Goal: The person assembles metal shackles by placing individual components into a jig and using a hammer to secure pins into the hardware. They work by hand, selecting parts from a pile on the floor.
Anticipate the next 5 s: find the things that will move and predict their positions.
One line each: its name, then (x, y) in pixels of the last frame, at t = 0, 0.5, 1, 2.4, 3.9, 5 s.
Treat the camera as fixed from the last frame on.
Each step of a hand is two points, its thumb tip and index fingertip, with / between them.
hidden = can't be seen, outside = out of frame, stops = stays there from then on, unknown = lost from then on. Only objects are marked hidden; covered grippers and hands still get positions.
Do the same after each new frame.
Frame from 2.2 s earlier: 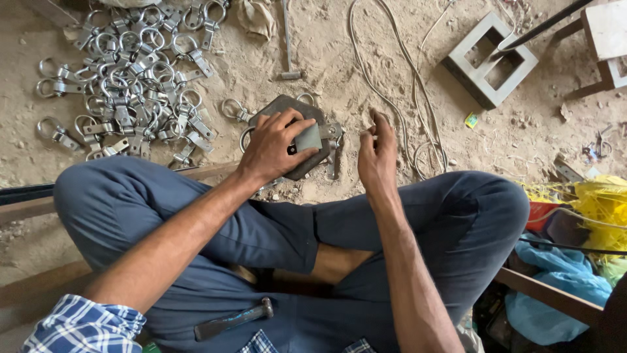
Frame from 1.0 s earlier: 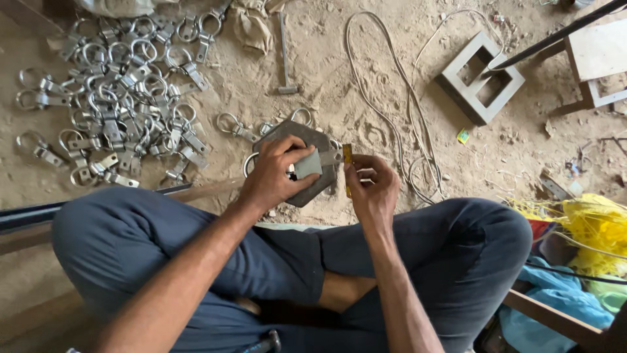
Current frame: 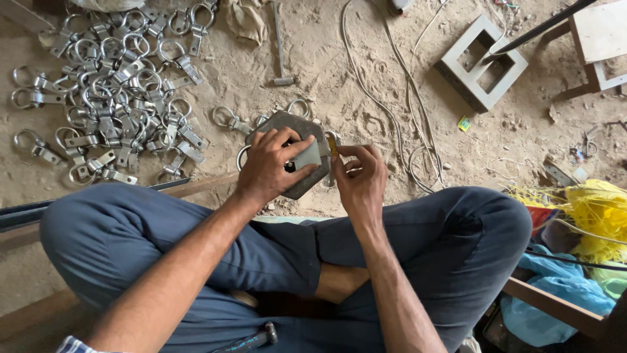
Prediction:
short yellow hacksaw blade: (335, 155) (337, 152) (353, 146) (322, 150) (322, 140) (323, 153)
left hand: (316, 170)/(310, 140) (316, 168)/(312, 138) (318, 168)/(311, 138) (315, 165)/(310, 135) (316, 162)/(312, 136) (311, 157)/(309, 126)
right hand: (336, 157)/(338, 151) (338, 152)/(341, 143) (353, 142)/(380, 122) (323, 157)/(326, 155) (322, 147)/(325, 146) (323, 167)/(331, 171)

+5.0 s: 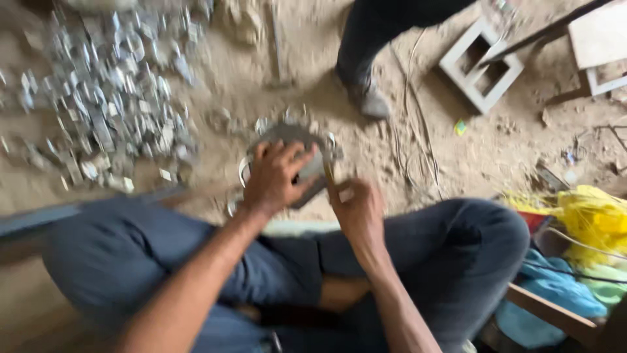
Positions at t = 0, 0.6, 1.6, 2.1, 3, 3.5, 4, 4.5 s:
short yellow hacksaw blade: (329, 174) (373, 165) (327, 164) (325, 164) (363, 153) (323, 161) (320, 152) (322, 153)
right hand: (330, 187)/(338, 191) (375, 165)/(383, 159) (325, 163)/(328, 159) (322, 165)/(327, 168) (358, 160)/(356, 149) (323, 164)/(326, 167) (319, 154)/(323, 155) (320, 160)/(326, 162)

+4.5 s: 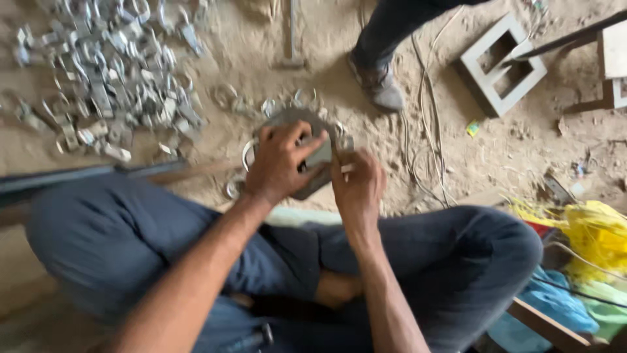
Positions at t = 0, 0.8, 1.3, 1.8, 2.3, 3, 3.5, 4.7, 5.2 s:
short yellow hacksaw blade: (336, 151) (336, 150) (336, 154) (331, 145) (351, 189) (380, 172) (381, 170) (375, 165) (351, 166)
metal shackle with gray cone cover: (317, 151) (318, 160) (318, 157) (313, 139) (311, 156) (303, 158) (309, 158) (303, 157) (303, 157)
left hand: (326, 169)/(324, 136) (327, 172)/(326, 143) (329, 171)/(325, 139) (318, 158)/(319, 125) (322, 172)/(317, 140) (315, 166)/(301, 124) (321, 173)/(305, 143) (314, 167)/(292, 137) (314, 169)/(294, 137)
right hand: (333, 158)/(338, 161) (334, 150)/(337, 154) (331, 157)/(336, 160) (330, 147)/(335, 156) (354, 186)/(355, 181) (389, 164)/(382, 162) (392, 162)/(384, 152) (375, 170)/(375, 163) (351, 170)/(350, 167)

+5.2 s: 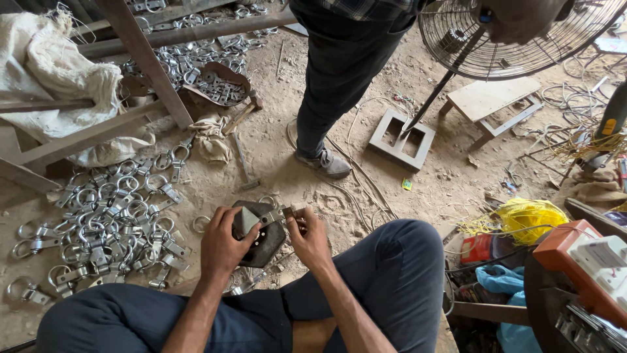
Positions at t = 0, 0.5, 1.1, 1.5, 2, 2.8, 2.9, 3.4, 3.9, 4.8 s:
short yellow hacksaw blade: (290, 216) (286, 217) (284, 218) (354, 197) (349, 187) (300, 205) (300, 206) (301, 204) (306, 199) (279, 210)
left hand: (259, 225)/(239, 210) (260, 226)/(239, 210) (261, 228)/(240, 211) (260, 227)/(241, 209) (256, 224)/(237, 202) (259, 227)/(240, 205) (258, 227)/(240, 206) (260, 228)/(240, 207) (260, 228)/(247, 204) (268, 228)/(258, 214)
right hand: (289, 218)/(291, 218) (286, 219)/(287, 216) (285, 221)/(286, 221) (350, 196)/(347, 198) (342, 188)/(341, 186) (301, 208)/(302, 207) (301, 208)/(302, 206) (303, 206)/(304, 206) (306, 201)/(308, 197) (280, 212)/(280, 206)

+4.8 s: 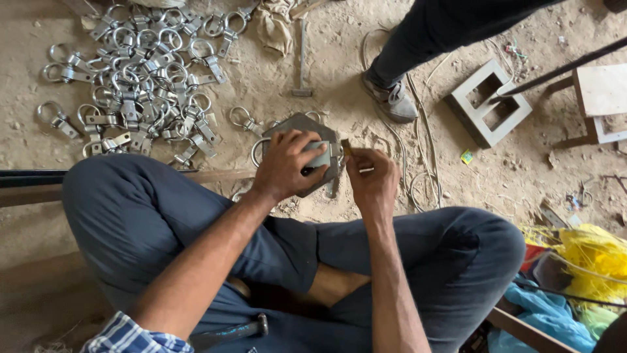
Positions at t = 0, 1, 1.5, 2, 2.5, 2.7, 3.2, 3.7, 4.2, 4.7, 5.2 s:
short yellow hacksaw blade: (348, 154) (336, 154) (334, 148) (331, 146) (339, 174) (360, 155) (349, 147) (336, 153) (332, 147) (333, 147) (360, 162)
right hand: (349, 158)/(351, 151) (336, 157)/(340, 154) (332, 148)/(336, 148) (328, 151)/(333, 150) (342, 165)/(344, 164) (359, 151)/(362, 156) (356, 155)/(361, 143) (335, 160)/(339, 157) (331, 152)/(337, 152) (331, 158)/(335, 154) (354, 165)/(359, 169)

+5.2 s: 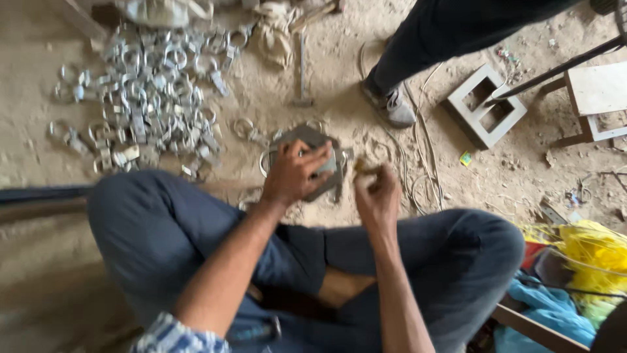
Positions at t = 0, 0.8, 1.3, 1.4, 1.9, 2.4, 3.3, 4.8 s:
short yellow hacksaw blade: (364, 169) (346, 157) (339, 149) (338, 147) (339, 154) (337, 148) (342, 163) hidden
metal shackle with gray cone cover: (323, 162) (325, 158) (325, 154) (324, 155) (326, 157) (323, 145) (323, 151) (303, 159)
left hand: (331, 174)/(328, 154) (331, 170)/(329, 152) (333, 167)/(329, 148) (332, 167)/(329, 149) (325, 163)/(328, 147) (319, 161)/(326, 148) (329, 159)/(328, 142) (327, 160)/(321, 131)
right hand: (359, 172)/(364, 175) (346, 161)/(347, 157) (338, 153)/(342, 151) (336, 151)/(340, 149) (339, 153)/(342, 155) (336, 157)/(340, 157) (340, 169)/(345, 166) (468, 309)/(471, 298)

